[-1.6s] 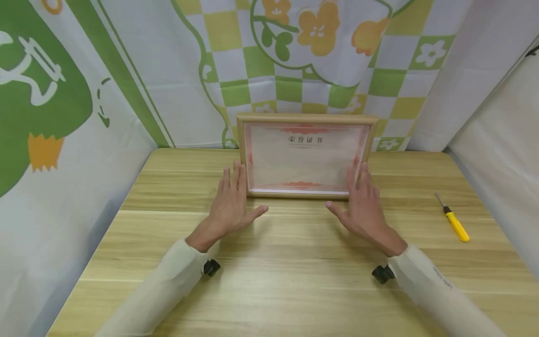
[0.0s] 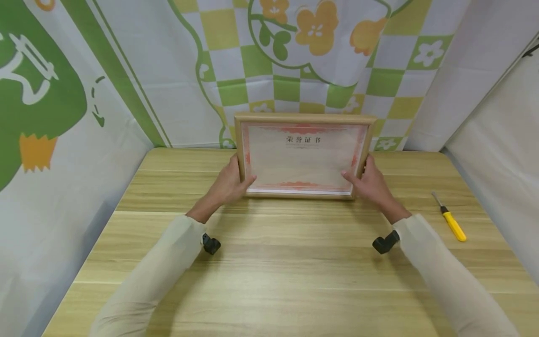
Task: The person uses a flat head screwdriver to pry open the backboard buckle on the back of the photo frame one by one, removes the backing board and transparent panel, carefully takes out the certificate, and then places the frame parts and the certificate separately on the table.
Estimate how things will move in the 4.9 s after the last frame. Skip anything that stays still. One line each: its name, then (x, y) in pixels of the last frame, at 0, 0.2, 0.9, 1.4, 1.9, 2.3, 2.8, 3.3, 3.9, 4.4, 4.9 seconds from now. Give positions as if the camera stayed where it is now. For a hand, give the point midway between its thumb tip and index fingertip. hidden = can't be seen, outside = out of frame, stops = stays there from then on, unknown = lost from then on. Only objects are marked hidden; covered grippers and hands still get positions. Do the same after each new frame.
wooden photo frame: (303, 157) (303, 157) (303, 158) (303, 158) (303, 162) (304, 166) (304, 171) (304, 178) (303, 190) (300, 200) (299, 206)
left hand: (242, 164) (241, 162) (238, 162) (238, 162) (237, 166) (238, 170) (235, 172) (235, 170) (232, 181) (236, 187) (234, 193)
right hand: (342, 163) (344, 163) (347, 165) (348, 165) (347, 170) (347, 176) (350, 177) (351, 183) (354, 185) (350, 191) (348, 197)

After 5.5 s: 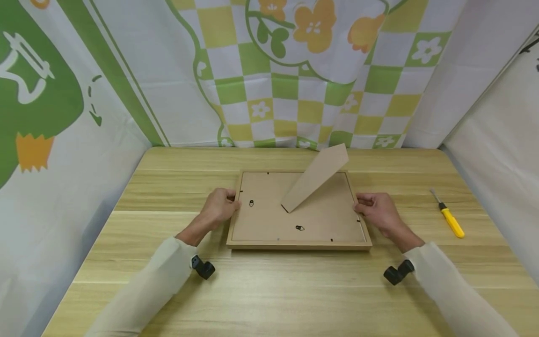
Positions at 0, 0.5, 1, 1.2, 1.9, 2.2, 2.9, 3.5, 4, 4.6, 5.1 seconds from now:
yellow-handled flat head screwdriver: (449, 215) (449, 215) (449, 215) (449, 215) (449, 215) (448, 210) (442, 209) (422, 196) (400, 184) (360, 175) (314, 178)
right hand: (346, 199) (345, 201) (345, 201) (349, 200) (433, 196) (438, 209) (434, 214) (417, 200) (397, 189) (366, 181) (323, 182)

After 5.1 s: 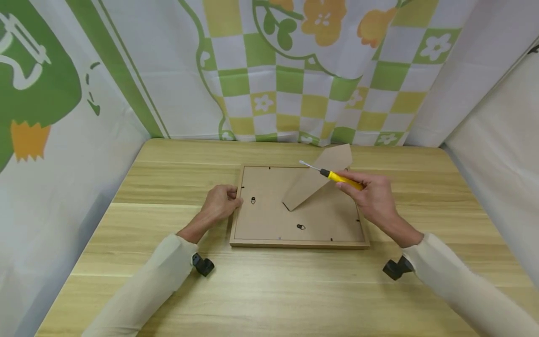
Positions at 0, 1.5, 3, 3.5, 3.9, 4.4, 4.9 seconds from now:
yellow-handled flat head screwdriver: (333, 176) (290, 192) (271, 186) (270, 184) (272, 181) (262, 172) (246, 173)
right hand: (328, 179) (286, 193) (267, 186) (265, 184) (264, 180) (249, 173) (232, 177)

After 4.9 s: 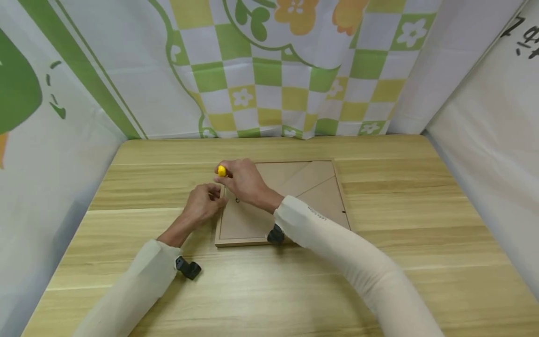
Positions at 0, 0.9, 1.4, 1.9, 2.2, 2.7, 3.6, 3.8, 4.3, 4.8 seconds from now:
wooden photo frame: (282, 202) (282, 202) (282, 202) (282, 203) (281, 202) (280, 204) (276, 205) (277, 205) (275, 199) (274, 194)
yellow-handled flat head screwdriver: (222, 173) (254, 178) (267, 182) (271, 184) (272, 183) (275, 181) (283, 181) stops
left hand: (218, 195) (218, 191) (223, 168) (237, 162) (237, 161) (234, 163) (219, 179) (216, 186) (214, 196) (217, 204)
right hand: (211, 177) (249, 178) (262, 181) (266, 183) (268, 182) (271, 180) (278, 180) stops

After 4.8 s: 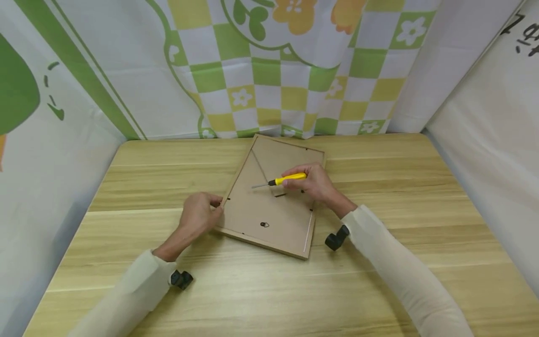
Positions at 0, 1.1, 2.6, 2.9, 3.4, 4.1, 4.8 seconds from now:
yellow-handled flat head screwdriver: (280, 181) (277, 188) (262, 202) (259, 197) (242, 193) (239, 190) (266, 200)
left hand: (217, 204) (225, 209) (229, 191) (228, 191) (228, 191) (230, 193) (231, 185)
right hand: (276, 180) (272, 188) (257, 200) (252, 196) (228, 198) (224, 194) (258, 199)

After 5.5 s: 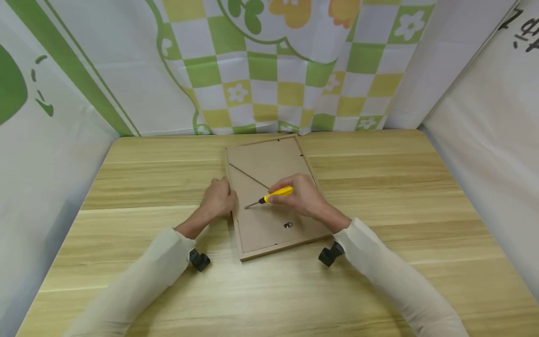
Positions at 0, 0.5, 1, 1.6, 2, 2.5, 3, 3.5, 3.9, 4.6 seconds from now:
yellow-handled flat head screwdriver: (269, 198) (271, 199) (273, 200) (276, 199) (276, 200) (277, 199) (277, 197) (280, 199) (281, 197) (274, 196)
left hand: (225, 191) (221, 184) (229, 151) (228, 156) (225, 159) (215, 170) (212, 182) (207, 202) (207, 207) (209, 197)
right hand: (262, 196) (263, 198) (266, 199) (269, 198) (269, 198) (269, 197) (270, 197) (272, 199) (273, 198) (270, 195)

